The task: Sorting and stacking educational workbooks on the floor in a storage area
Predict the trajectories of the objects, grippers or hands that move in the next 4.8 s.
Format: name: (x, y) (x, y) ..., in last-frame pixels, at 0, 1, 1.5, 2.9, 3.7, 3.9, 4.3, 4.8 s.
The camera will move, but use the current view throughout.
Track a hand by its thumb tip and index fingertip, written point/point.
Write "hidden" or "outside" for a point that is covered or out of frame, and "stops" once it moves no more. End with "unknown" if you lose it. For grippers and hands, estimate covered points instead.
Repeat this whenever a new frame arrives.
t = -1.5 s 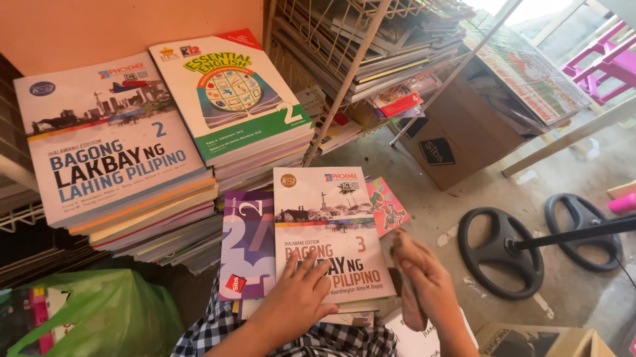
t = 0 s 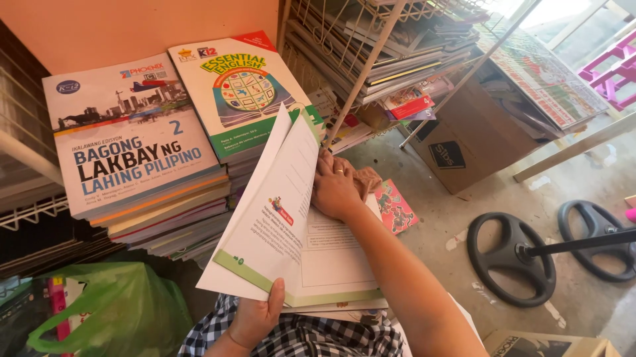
Bagong Lakbay ng Lahing Pilipino 3 workbook: (303, 233) (338, 220) (341, 232) (314, 236) (325, 227) (333, 234) stops
brown cleaning cloth: (362, 180) (397, 215) (431, 259) (365, 188) (368, 262) (356, 235) (376, 244) (384, 285)
left hand: (281, 286)/(279, 264) (343, 304)/(350, 298) (354, 307)/(346, 290) (284, 280)/(276, 256) (295, 288)/(304, 260) (314, 283)/(328, 258) (350, 310)/(346, 269) (344, 309)/(330, 294)
right hand: (308, 190)/(307, 167) (374, 235)/(379, 207) (455, 241)/(449, 229) (315, 199)/(312, 177) (333, 301)/(317, 276) (350, 257)/(342, 238) (358, 213)/(363, 186) (367, 240)/(370, 212)

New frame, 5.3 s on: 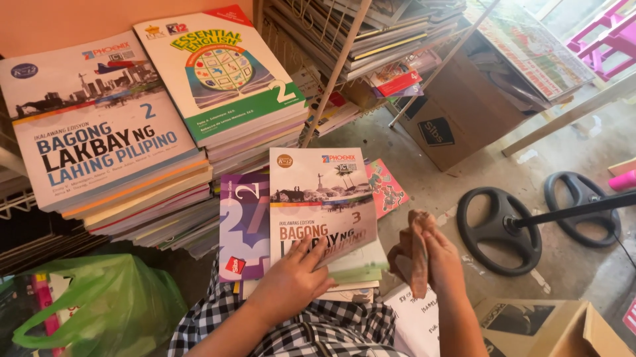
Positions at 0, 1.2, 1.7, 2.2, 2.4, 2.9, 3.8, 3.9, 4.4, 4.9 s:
Bagong Lakbay ng Lahing Pilipino 3 workbook: (323, 216) (298, 214) (308, 210) (320, 215) (323, 218) (322, 216) (306, 218) (305, 217) (305, 213) (309, 213)
brown cleaning cloth: (411, 256) (359, 180) (357, 234) (414, 251) (425, 247) (434, 232) (333, 233) (333, 211) (341, 203) (332, 235)
left hand: (331, 283)/(320, 272) (279, 264)/(273, 253) (288, 267)/(294, 259) (332, 294)/(325, 279) (334, 287)/(324, 277) (332, 289)/(319, 275) (276, 266)/(274, 262) (275, 266)/(273, 262) (275, 266)/(273, 258) (281, 268)/(280, 256)
right hand: (426, 237)/(419, 227) (308, 183)/(321, 158) (293, 258)/(290, 236) (420, 234)/(411, 229) (447, 233)/(439, 223) (466, 225)/(461, 209) (319, 206)/(324, 184) (319, 192)/(323, 167) (297, 230)/(297, 208) (308, 271)/(304, 245)

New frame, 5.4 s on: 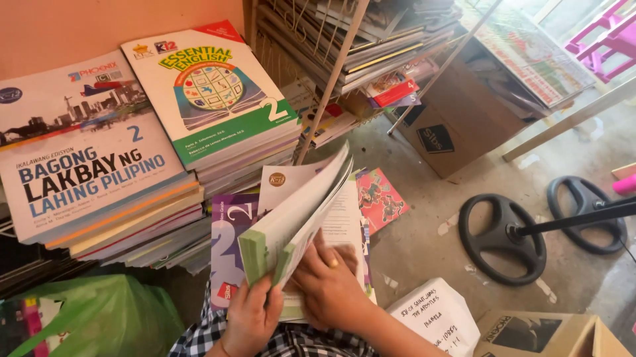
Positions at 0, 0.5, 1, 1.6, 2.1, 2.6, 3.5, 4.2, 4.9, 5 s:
Bagong Lakbay ng Lahing Pilipino 3 workbook: (310, 226) (321, 225) (318, 232) (316, 232) (309, 227) (303, 225) (317, 229) (311, 231) (312, 248) (308, 248)
brown cleaning cloth: (340, 258) (390, 222) (437, 236) (395, 243) (361, 211) (342, 218) (420, 248) (394, 195) (301, 248) (341, 223)
green plastic bag of books: (99, 317) (99, 317) (99, 317) (99, 317) (99, 317) (99, 317) (99, 317) (99, 317) (99, 317) (82, 335)
left hand: (278, 288)/(274, 271) (326, 314)/(327, 297) (322, 315)/(319, 299) (299, 278)/(299, 275) (288, 286)/(285, 283) (285, 280)/(283, 275) (324, 309)/(337, 295) (255, 246)/(242, 219) (152, 293)/(138, 279) (106, 321)/(75, 312)
right hand: (306, 290)/(294, 271) (406, 228)/(397, 213) (457, 240)/(452, 226) (406, 255)/(407, 236) (311, 234)/(312, 211) (282, 252)/(278, 236) (432, 257)/(421, 236) (393, 220)/(397, 199) (313, 273)/(297, 254) (342, 252)/(338, 231)

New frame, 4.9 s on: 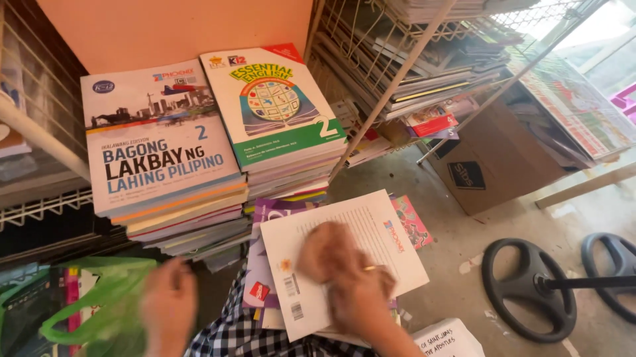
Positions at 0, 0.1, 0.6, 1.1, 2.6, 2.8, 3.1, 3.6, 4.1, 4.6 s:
Bagong Lakbay ng Lahing Pilipino 3 workbook: (343, 260) (338, 260) (340, 256) (338, 261) (339, 260) (341, 261) (350, 255) (355, 248) stops
brown cleaning cloth: (333, 258) (374, 241) (390, 239) (388, 241) (394, 244) (393, 248) (393, 243) stops
dark blue ICAS book: (45, 302) (45, 302) (45, 302) (35, 307) hidden (67, 306) (59, 315) (37, 334) (22, 341) (15, 319)
green plastic bag of books: (109, 307) (127, 300) (125, 294) (128, 300) hidden (122, 308) stops
pink book: (73, 297) (73, 297) (73, 297) (73, 297) (73, 297) (19, 318) (0, 334) outside (21, 333) (52, 323)
left hand: (189, 274)/(180, 258) (142, 293)/(118, 278) (123, 314)/(97, 306) (114, 332)/(92, 310) unknown
right hand: (340, 284)/(328, 263) (370, 269)/(369, 248) (380, 259)/(382, 238) (378, 260)/(381, 238) (380, 263)/(385, 240) (382, 265)/(385, 243) (381, 261)/(386, 240) (386, 260)/(391, 241) stops

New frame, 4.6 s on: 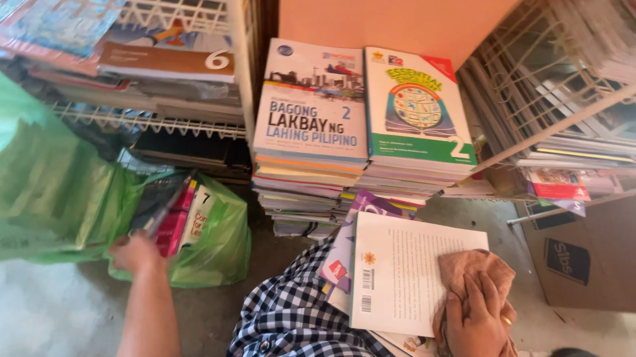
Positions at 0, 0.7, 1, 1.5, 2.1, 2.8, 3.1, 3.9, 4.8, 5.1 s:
Bagong Lakbay ng Lahing Pilipino 3 workbook: (417, 276) (418, 274) (402, 267) (425, 261) (308, 91) (308, 101) stops
brown cleaning cloth: (475, 280) (435, 278) (490, 289) (567, 308) (458, 296) (448, 261) (430, 241) (460, 283) (390, 258) (443, 272)
purple Realistic Math 2 workbook: (343, 248) (343, 248) (343, 248) (343, 248) (343, 248) (393, 257) (390, 259) (386, 263) (401, 268) (402, 265)
dark blue ICAS book: (157, 206) (243, 203) (243, 203) (243, 203) (243, 203) (243, 203) (243, 203) (151, 223) (254, 205) (254, 205)
pink book: (175, 220) (207, 209) stops
left hand: (142, 233)/(128, 237) (364, 263)/(359, 228) (366, 329)/(394, 275) (379, 292)/(392, 272) (264, 121)/(259, 100) (326, 194)/(336, 177) (341, 249)/(341, 221) (174, 256)/(146, 236) (327, 246)/(328, 243) (352, 252)/(343, 238)
right hand: (453, 298)/(467, 280) (404, 289)/(401, 265) (476, 298)/(499, 281) (592, 327)/(600, 310) (465, 299)/(475, 280) (421, 276)/(447, 253) (409, 252)/(417, 232) (450, 303)/(454, 279) (367, 280)/(361, 252) (427, 290)/(428, 266)

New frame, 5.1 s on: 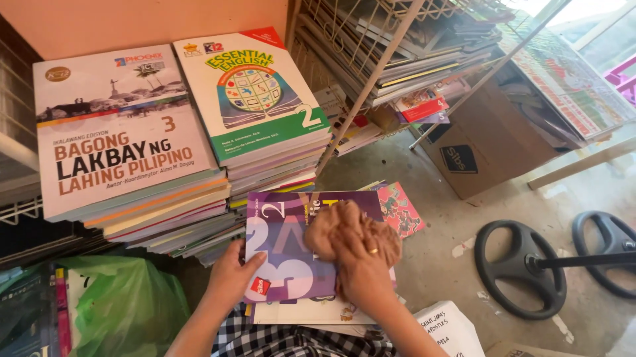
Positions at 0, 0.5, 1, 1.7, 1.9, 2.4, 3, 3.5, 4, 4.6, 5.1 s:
brown cleaning cloth: (348, 236) (354, 194) (352, 243) (410, 256) (418, 285) (451, 271) (396, 259) (347, 198) (344, 242) (468, 247) (343, 238)
purple Realistic Math 2 workbook: (313, 246) (310, 235) (310, 236) (336, 242) (347, 245) (333, 235) (331, 251) (305, 246) (307, 250) (340, 254) (323, 256)
dark blue ICAS book: (28, 312) (28, 312) (28, 312) (28, 312) (28, 312) (28, 312) (28, 312) (28, 312) (28, 312) (28, 312) outside
left hand: (261, 258)/(250, 247) (266, 253)/(247, 229) (266, 257)/(247, 232) (287, 215)/(292, 190) (314, 187)/(325, 169) (389, 258)/(370, 228) (323, 247)/(324, 248) (232, 257)/(243, 250) (241, 253)/(257, 243) (61, 328)/(24, 336) (67, 356)/outside
right hand: (340, 259)/(333, 237) (350, 209)/(344, 192) (345, 265)/(339, 256) (395, 236)/(391, 218) (412, 267)/(402, 253) (462, 268)/(454, 261) (402, 261)/(409, 232) (319, 208)/(318, 186) (297, 274)/(291, 247) (464, 259)/(468, 236) (336, 267)/(325, 245)

